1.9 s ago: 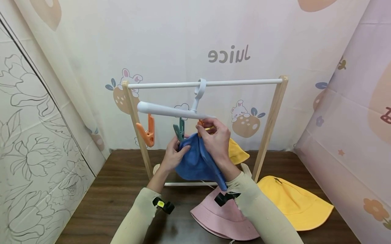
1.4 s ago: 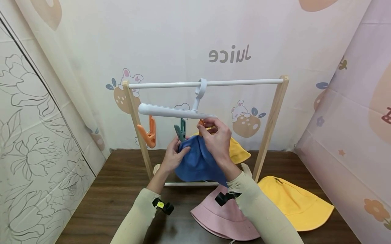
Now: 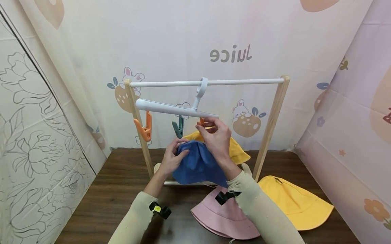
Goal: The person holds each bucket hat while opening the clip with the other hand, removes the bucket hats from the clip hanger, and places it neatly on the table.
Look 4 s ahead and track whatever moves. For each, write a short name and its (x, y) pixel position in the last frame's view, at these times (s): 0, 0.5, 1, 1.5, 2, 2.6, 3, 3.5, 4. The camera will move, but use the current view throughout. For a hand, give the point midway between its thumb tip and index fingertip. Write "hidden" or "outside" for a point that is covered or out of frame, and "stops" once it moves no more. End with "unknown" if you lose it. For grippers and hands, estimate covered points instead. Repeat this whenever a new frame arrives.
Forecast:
blue bucket hat: (197, 165) (196, 166) (195, 167) (194, 168) (195, 169) (193, 169) (192, 169) (190, 171) (189, 174)
left hand: (194, 146) (192, 147) (192, 148) (191, 150) (191, 150) (190, 150) (188, 150) (184, 152) (183, 155)
right hand: (206, 122) (206, 123) (205, 123) (205, 124) (206, 124) (206, 127) (208, 130) (213, 135) (217, 139)

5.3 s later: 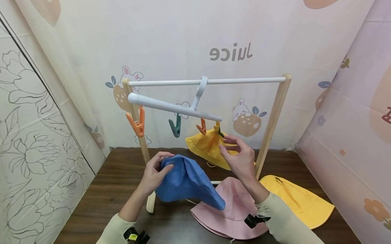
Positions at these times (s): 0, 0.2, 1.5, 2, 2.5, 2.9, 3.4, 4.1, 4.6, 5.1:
blue bucket hat: (185, 181) (183, 182) (173, 197) (171, 204) (171, 205) (171, 206) (171, 206) (173, 204) (176, 203) (177, 202)
left hand: (178, 161) (176, 162) (168, 176) (168, 181) (167, 182) (168, 183) (167, 182) (169, 180) (171, 179) (173, 179)
right hand: (228, 142) (229, 143) (235, 149) (238, 149) (240, 149) (242, 147) (241, 148) (242, 147) (244, 145) (247, 145)

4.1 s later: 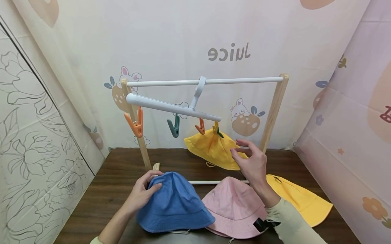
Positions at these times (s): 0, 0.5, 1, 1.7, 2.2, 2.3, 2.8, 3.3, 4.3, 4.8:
left hand: (168, 180) (171, 179) (172, 179) (174, 178) (174, 177) (174, 177) (176, 180) stops

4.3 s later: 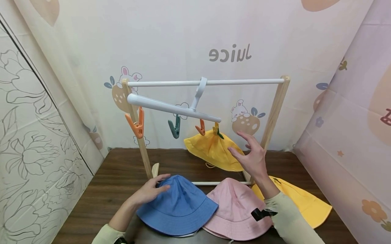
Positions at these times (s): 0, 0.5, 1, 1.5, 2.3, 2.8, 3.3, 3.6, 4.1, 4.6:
left hand: (176, 182) (177, 179) (179, 172) (181, 162) (186, 156) (188, 156) (190, 156) (191, 156) (195, 155) (204, 153)
right hand: (240, 141) (239, 141) (240, 138) (239, 137) (236, 139) (234, 141) (233, 143) (233, 145) stops

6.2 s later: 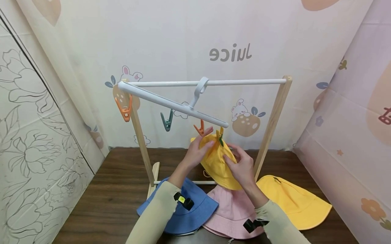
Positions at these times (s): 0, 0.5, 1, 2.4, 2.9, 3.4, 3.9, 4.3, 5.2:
left hand: (219, 135) (224, 132) (227, 130) stops

